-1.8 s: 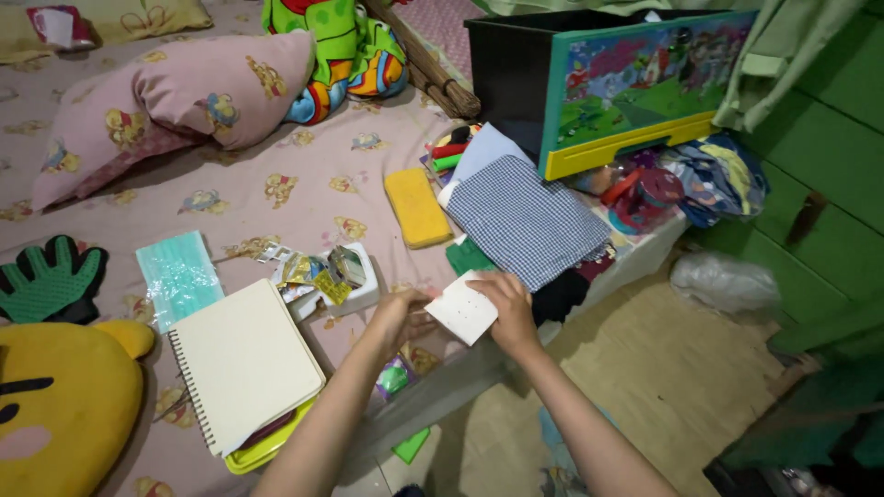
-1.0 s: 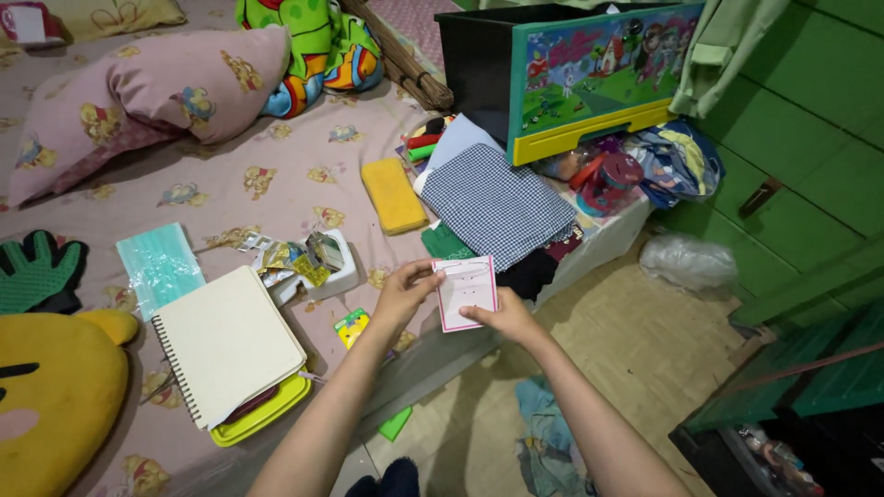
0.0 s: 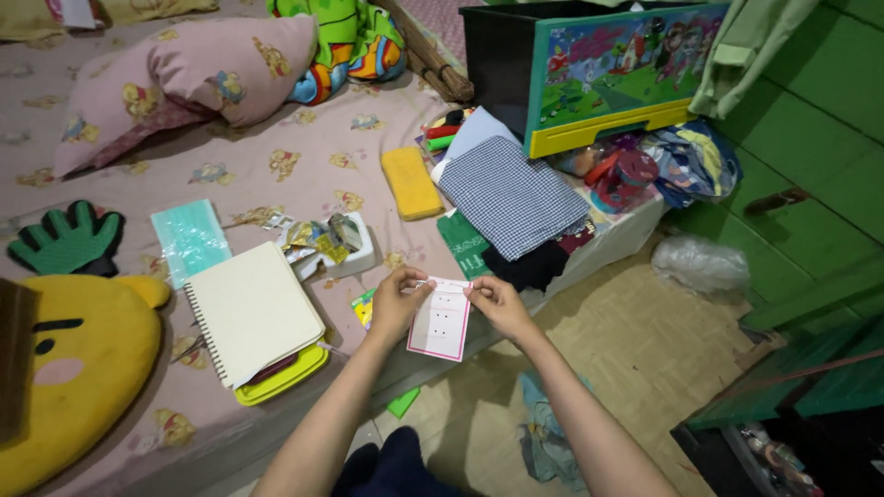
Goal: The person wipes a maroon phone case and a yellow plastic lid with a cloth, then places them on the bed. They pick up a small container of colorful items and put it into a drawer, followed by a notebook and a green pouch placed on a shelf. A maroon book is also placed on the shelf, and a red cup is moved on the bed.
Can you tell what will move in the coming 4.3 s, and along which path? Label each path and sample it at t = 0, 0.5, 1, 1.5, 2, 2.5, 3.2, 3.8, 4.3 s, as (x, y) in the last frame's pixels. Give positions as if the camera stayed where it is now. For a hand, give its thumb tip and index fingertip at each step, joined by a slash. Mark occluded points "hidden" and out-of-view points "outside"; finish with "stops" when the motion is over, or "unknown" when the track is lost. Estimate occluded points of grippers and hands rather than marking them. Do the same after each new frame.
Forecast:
white card with pink border: (441, 319) (334, 307) (266, 333) (262, 339) stops
folded green bag with white lettering: (466, 242) (466, 242) (466, 242) (466, 242) (480, 254) (477, 257) (461, 271) (426, 274) (559, 313)
black cloth: (532, 266) (532, 266) (532, 266) (532, 266) (532, 266) (532, 266) (552, 262) (544, 274) hidden
left hand: (431, 284)/(423, 277) (303, 293)/(295, 280) (244, 324)/(227, 310) (400, 280)/(399, 256) (480, 281)/(458, 258) (483, 272)/(458, 261) (447, 278)/(432, 283) (405, 288)/(395, 272) (519, 315)/(516, 295)
right hand: (467, 294)/(467, 289) (429, 309)/(425, 295) (419, 319)/(410, 312) (493, 285)/(485, 283) (516, 271)/(525, 235) (550, 244)/(548, 245) (531, 289)/(521, 254) (516, 307)/(516, 271) (614, 272)/(638, 241)

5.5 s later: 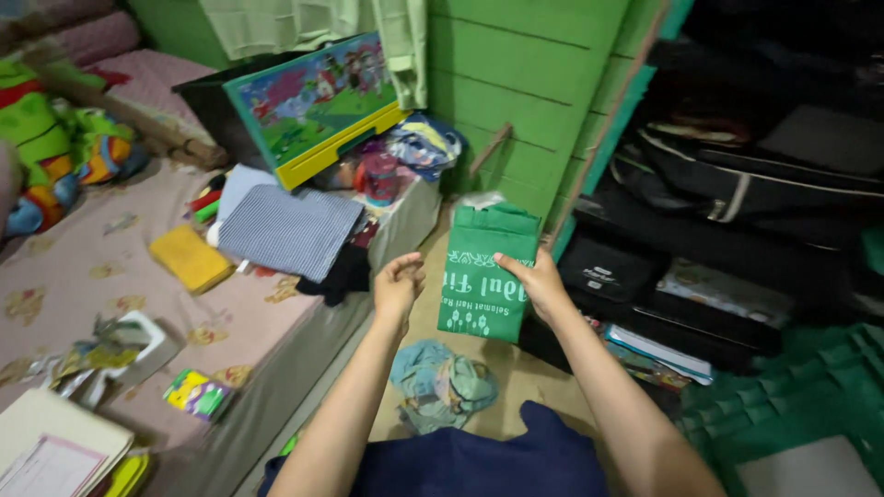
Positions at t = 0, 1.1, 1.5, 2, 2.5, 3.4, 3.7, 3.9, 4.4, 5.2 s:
folded green bag with white lettering: (488, 273) (633, 211) (707, 162) (808, 99) (792, 53) outside (808, 16) (808, 9) (762, 21) (764, 5)
left hand: (418, 274)/(416, 257) (614, 229)/(601, 216) (680, 199)/(661, 177) (760, 131)/(739, 114) (754, 62)/(722, 54) (717, 81)/(720, 73) (708, 94)/(721, 55) (706, 104)/(712, 72) (712, 103)/(715, 84) (711, 101)/(714, 82)
right hand: (497, 256)/(505, 247) (653, 241)/(680, 202) (741, 187)/(777, 156) (846, 153)/(880, 109) (826, 112)/(824, 70) (876, 11)/outside (851, 39)/(848, 20) (820, 40)/(821, 10) (807, 47)/(793, 33) (806, 20)/(794, 6)

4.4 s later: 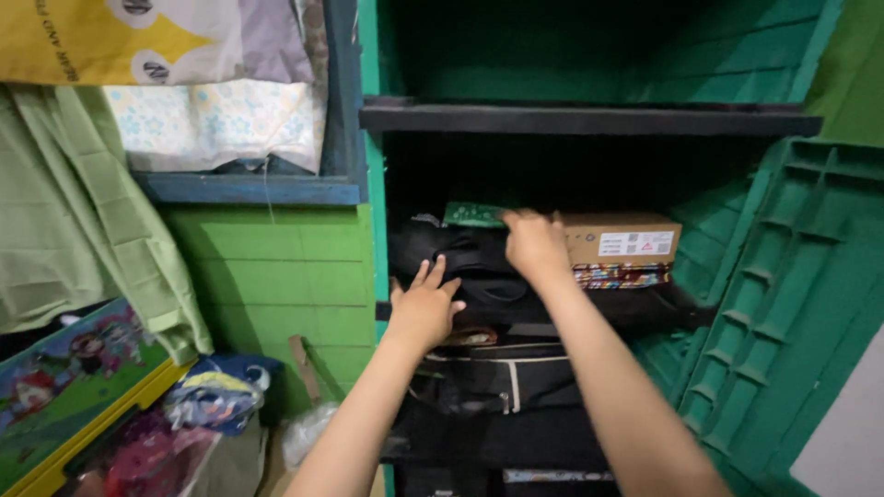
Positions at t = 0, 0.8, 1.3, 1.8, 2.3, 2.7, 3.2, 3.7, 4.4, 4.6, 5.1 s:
left hand: (459, 306)/(457, 283) (458, 304)/(456, 281) (458, 303)/(456, 281) (449, 311)/(443, 276) (372, 328)/(368, 289) (205, 390)/(188, 336) outside outside outside outside outside
right hand: (516, 232)/(501, 222) (504, 214)/(492, 204) (493, 227)/(484, 201) (480, 241)/(492, 217) (436, 285)/(448, 255) (349, 330)/(364, 298) (191, 418)/(210, 378) outside/(78, 487) outside outside outside

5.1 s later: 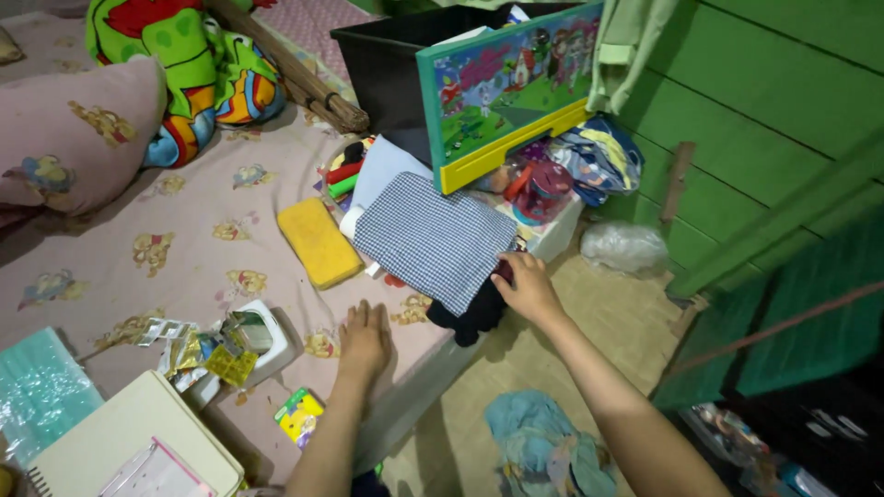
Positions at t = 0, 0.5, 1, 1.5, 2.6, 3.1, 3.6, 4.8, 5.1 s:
blue and white checkered cloth: (435, 239) (423, 239) (416, 244) (391, 260) (348, 288) (338, 300) stops
maroon book-like item with cream lettering: (508, 265) (508, 265) (508, 265) (508, 265) (508, 265) (474, 240) (483, 252) (550, 244) (584, 246)
left hand: (385, 332)/(379, 307) (393, 316)/(382, 293) (393, 316)/(382, 294) (394, 320)/(381, 301) (355, 309)/(323, 290) (414, 336)/(372, 288) (413, 332)/(372, 286) (409, 338)/(373, 304) (447, 336)/(415, 304)
right hand: (494, 279)/(499, 257) (464, 224)/(491, 194) (445, 249)/(470, 235) (426, 271)/(430, 248) (381, 305)/(394, 295) (475, 246)/(495, 221) (488, 263)/(512, 244) (570, 247)/(582, 236) (613, 254)/(626, 242)

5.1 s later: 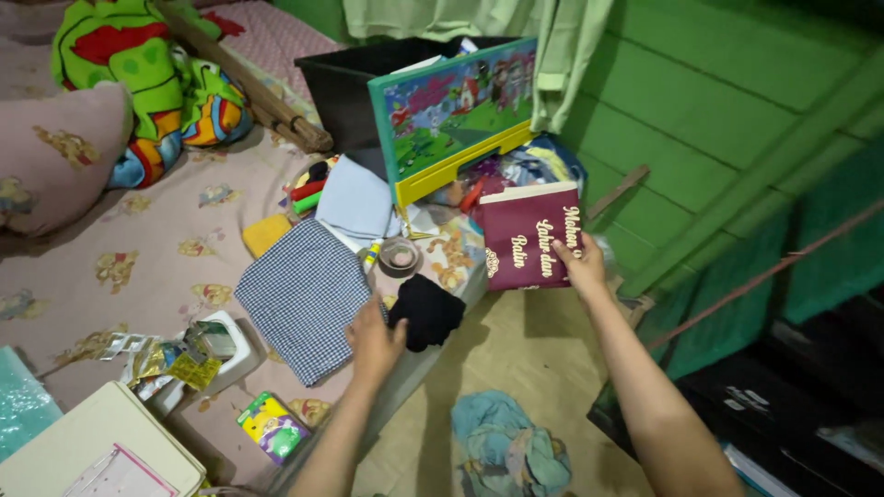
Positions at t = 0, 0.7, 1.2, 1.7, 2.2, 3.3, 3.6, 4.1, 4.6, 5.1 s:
maroon book-like item with cream lettering: (530, 237) (641, 313) (734, 362) (860, 392) outside outside outside outside hidden hidden
left hand: (406, 322)/(377, 294) (612, 360)/(575, 300) (690, 386)/(667, 340) (793, 407)/(774, 362) outside outside outside outside outside outside
right hand: (554, 243)/(566, 233) (669, 319)/(677, 301) (769, 372)/(773, 348) outside outside outside outside outside outside outside

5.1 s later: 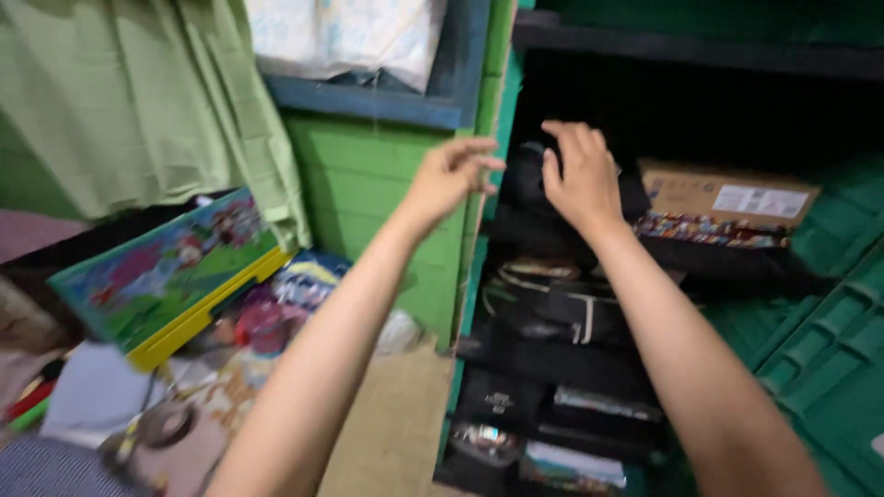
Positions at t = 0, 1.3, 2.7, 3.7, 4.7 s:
cup with pink-red slotted lid: (267, 329) (267, 329) (267, 329) (268, 332) outside
left hand: (479, 162)/(495, 141) (60, 328)/(65, 307) (144, 295)/(126, 288) (221, 390)/(210, 365) outside
right hand: (549, 156)/(545, 128) (240, 303)/(232, 298) (241, 279)/(237, 273) (267, 351)/(269, 312) outside/(113, 476)

